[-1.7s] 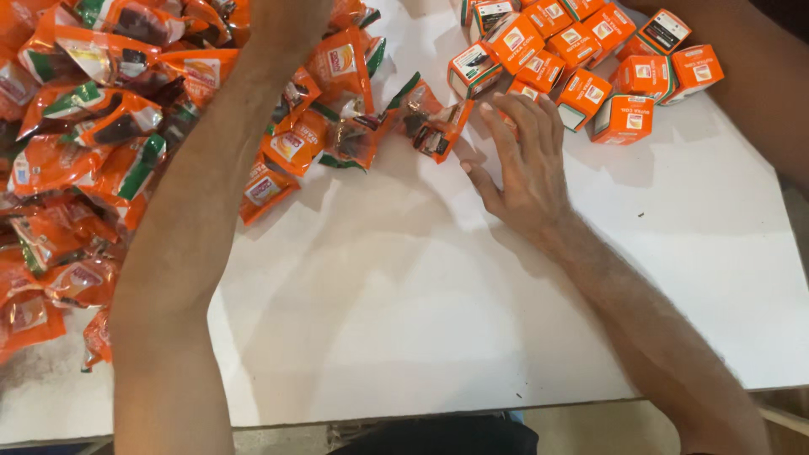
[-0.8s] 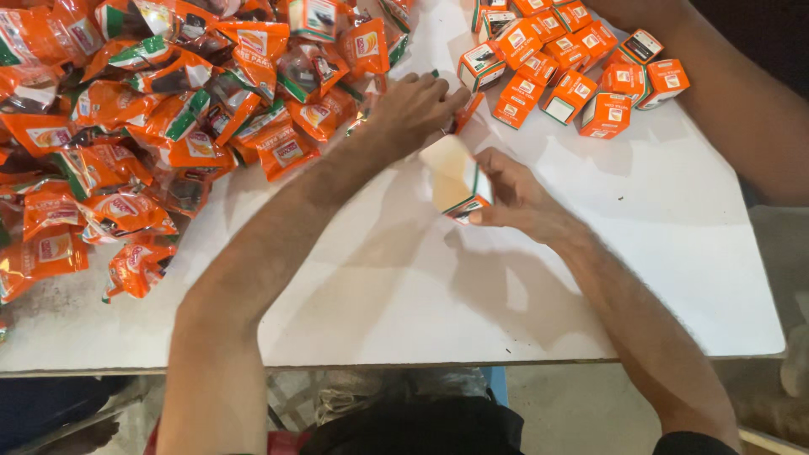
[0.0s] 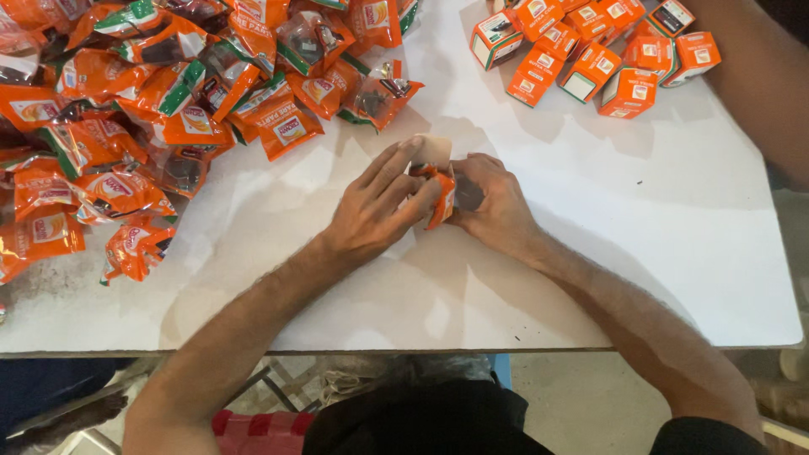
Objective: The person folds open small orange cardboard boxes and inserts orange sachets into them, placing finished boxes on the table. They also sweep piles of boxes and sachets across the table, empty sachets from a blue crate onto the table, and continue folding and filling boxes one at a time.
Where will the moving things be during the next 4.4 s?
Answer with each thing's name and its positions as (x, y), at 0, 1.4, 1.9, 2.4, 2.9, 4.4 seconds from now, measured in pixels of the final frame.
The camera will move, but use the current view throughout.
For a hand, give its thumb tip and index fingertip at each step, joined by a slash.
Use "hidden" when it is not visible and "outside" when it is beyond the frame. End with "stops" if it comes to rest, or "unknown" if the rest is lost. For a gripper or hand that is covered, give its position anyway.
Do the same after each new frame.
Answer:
small orange cardboard box: (445, 177) (430, 188) (433, 198) (431, 194) (628, 36) (628, 36)
orange plastic sachet: (379, 99) (379, 99) (379, 99) (379, 99) (379, 99) (445, 180)
left hand: (423, 195)/(432, 179) (423, 172)/(411, 177) (430, 209)/(434, 187) (427, 219)/(429, 206) (397, 46)/outside (434, 178)/(441, 161)
right hand: (435, 217)/(440, 167) (439, 215)/(435, 180) (442, 213)/(456, 171) (444, 212)/(442, 198) (478, 151)/(492, 104) (431, 213)/(434, 170)

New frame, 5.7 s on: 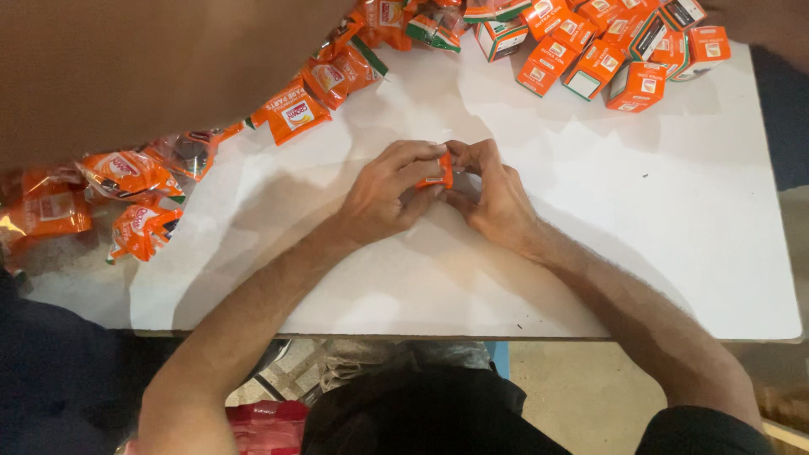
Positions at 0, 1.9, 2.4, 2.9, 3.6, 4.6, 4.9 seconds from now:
small orange cardboard box: hidden hidden hidden (530, 104) (429, 177) (418, 172) (416, 171)
orange plastic sachet: hidden hidden hidden hidden (389, 143) (417, 174) (416, 174)
right hand: (444, 195)/(465, 160) (489, 159)/(494, 117) (478, 144)/(525, 72) (500, 142)/(531, 109) (440, 211)/(443, 162) (431, 213)/(453, 154) (433, 208)/(430, 169)

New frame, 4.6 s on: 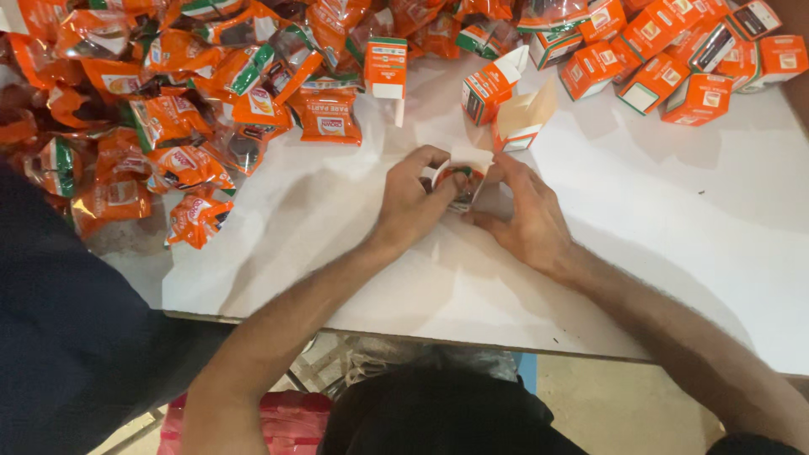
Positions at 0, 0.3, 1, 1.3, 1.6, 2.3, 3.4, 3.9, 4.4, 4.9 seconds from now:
small orange cardboard box: (463, 179) (461, 179) (470, 195) (463, 193) (465, 197) (685, 140) stops
small orange cardboard box: (522, 121) (522, 121) (522, 121) (522, 121) (522, 121) (522, 121) (519, 72) hidden hidden hidden
small orange cardboard box: (490, 88) (490, 88) (490, 88) (490, 88) (490, 88) (490, 88) (472, 97) hidden hidden hidden
small orange cardboard box: (386, 71) (386, 71) (386, 71) (386, 71) (386, 71) (386, 71) (371, 123) hidden hidden hidden
small orange cardboard box: hidden hidden hidden hidden hidden hidden hidden hidden (465, 147) (462, 207)
orange plastic sachet: (329, 114) (329, 114) (329, 114) (329, 114) (329, 114) (329, 114) (329, 114) (329, 114) (343, 122) (353, 138)
small orange cardboard box: hidden hidden hidden hidden hidden hidden (433, 194) (338, 295) stops
small orange cardboard box: hidden hidden hidden hidden hidden hidden hidden hidden (484, 98) (511, 119)
left hand: (457, 180)/(442, 157) (457, 184)/(452, 174) (462, 219)/(469, 194) (460, 213)/(465, 197) (457, 226)/(462, 206) (438, 211)/(444, 193) (417, 188)/(440, 171) unknown
right hand: (470, 220)/(496, 162) (473, 215)/(473, 176) (482, 219)/(497, 176) (479, 224)/(478, 193) (476, 228)/(474, 203) (536, 192)/(617, 120) (519, 90)/(509, 80) outside (435, 155)/(429, 169) (454, 242)/(473, 191)

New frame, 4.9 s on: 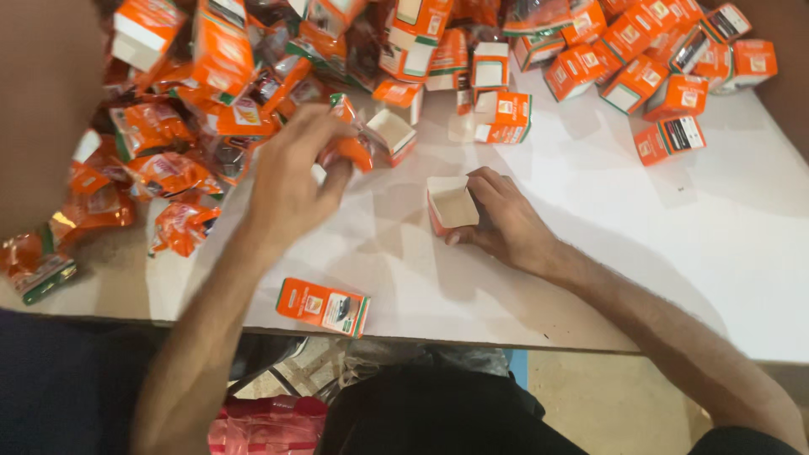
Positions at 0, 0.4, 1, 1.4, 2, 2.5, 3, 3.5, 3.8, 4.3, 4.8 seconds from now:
small orange cardboard box: (453, 207) (482, 255) (462, 237) (454, 230) (460, 239) (462, 241) (557, 130) stops
orange plastic sachet: (344, 142) (470, 253) (460, 241) (455, 224) hidden hidden hidden hidden hidden hidden hidden
small orange cardboard box: (322, 307) (322, 307) (322, 307) (322, 307) (322, 307) (322, 307) (318, 276) (398, 229) (421, 226) (427, 227) (431, 228)
orange plastic sachet: hidden hidden hidden hidden hidden hidden (232, 87) (226, 74) (230, 92) (333, 255) (402, 267)
small orange cardboard box: hidden (342, 196) (342, 196) (342, 196) (342, 196) (342, 196) (342, 196) (342, 196) (342, 196) (342, 196) (319, 189)
left hand: (346, 173)/(352, 142) (449, 271)/(462, 255) (452, 234)/(444, 207) (443, 236)/(455, 213) (458, 259)/(467, 231) (457, 260)/(453, 256) (339, 269)/(322, 240) (266, 132)/(233, 84) (229, 133)/(214, 114) (325, 272)/(322, 225) (401, 272)/(391, 265)
right hand: (446, 243)/(463, 192) (469, 254)/(474, 229) (459, 270)/(472, 216) (465, 262)/(460, 227) (461, 259)/(494, 226) (464, 266)/(471, 237) (417, 296)/(417, 236) (400, 254)/(403, 204) (414, 254)/(419, 202) (432, 255)/(445, 199) (436, 258)/(445, 214)

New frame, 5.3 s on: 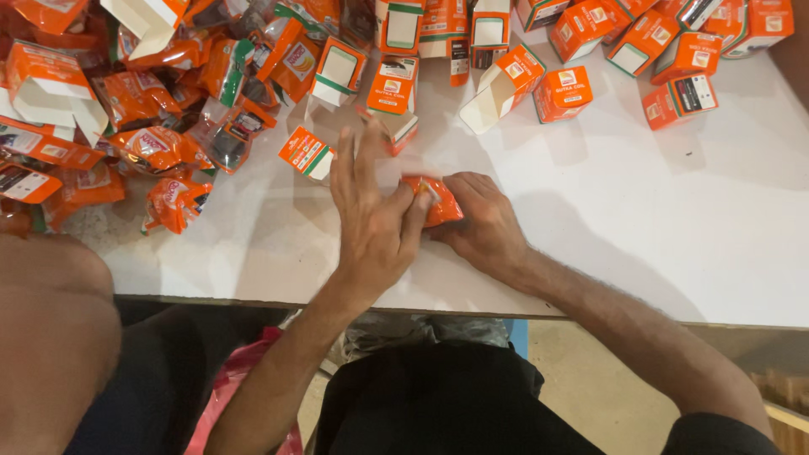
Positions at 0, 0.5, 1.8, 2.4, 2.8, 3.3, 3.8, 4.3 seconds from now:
small orange cardboard box: (440, 209) (424, 202) (431, 201) (442, 201) (574, 60) (605, 89) stops
small orange cardboard box: (504, 86) (504, 86) (504, 86) (504, 86) (504, 86) (481, 151) (447, 189) (457, 195)
orange plastic sachet: (291, 58) (291, 58) (291, 58) (291, 58) (291, 58) (299, 51) (320, 142) (446, 193)
small orange cardboard box: (307, 153) (351, 157) (327, 145) stops
left hand: (423, 202)/(412, 194) (425, 193)/(414, 178) (421, 220)/(426, 203) (428, 228)/(447, 207) (477, 214)/(490, 194) (304, 48)/outside (342, 164)/(293, 155) (459, 224)/(446, 193)
right hand: (435, 230)/(440, 185) (429, 234)/(442, 187) (442, 222)/(445, 191) (452, 223)/(450, 177) (562, 102)/(549, 59) (461, 176)/(497, 122) (449, 227)/(450, 171) (453, 228)/(452, 176)

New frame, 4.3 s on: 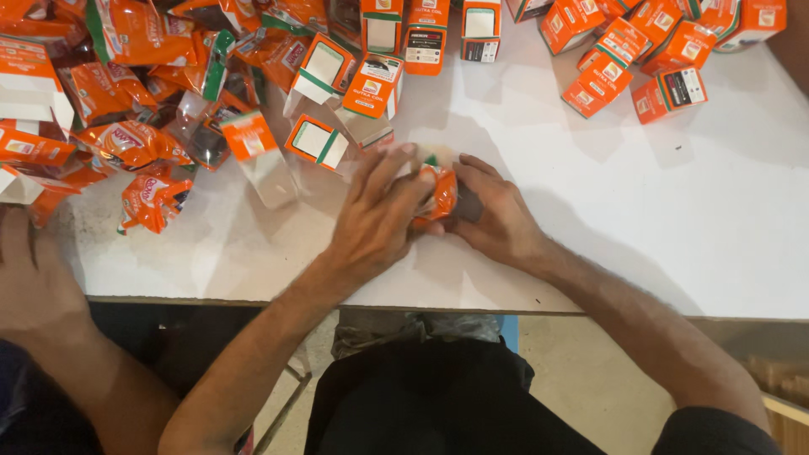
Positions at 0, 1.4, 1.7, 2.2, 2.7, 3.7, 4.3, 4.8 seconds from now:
small orange cardboard box: (445, 192) (435, 199) (435, 197) (445, 211) (598, 90) stops
small orange cardboard box: (369, 129) (369, 129) (369, 129) (369, 129) (418, 159) (432, 182) (434, 183) (422, 171)
orange plastic sachet: (209, 126) (209, 126) (209, 126) (209, 126) (209, 126) (407, 201) (433, 190) (421, 179)
left hand: (447, 221)/(434, 190) (429, 218)/(443, 188) (433, 218)/(433, 202) (424, 221)/(429, 214) (403, 170)/(414, 129) (387, 227)/(381, 204) (437, 182)/(427, 161) (427, 170)/(416, 146)
right hand: (442, 225)/(440, 172) (446, 217)/(467, 185) (444, 219)/(467, 181) (440, 222)/(445, 198) (449, 193)/(473, 116) (434, 216)/(437, 171) (435, 216)/(440, 158) (446, 218)/(437, 159)

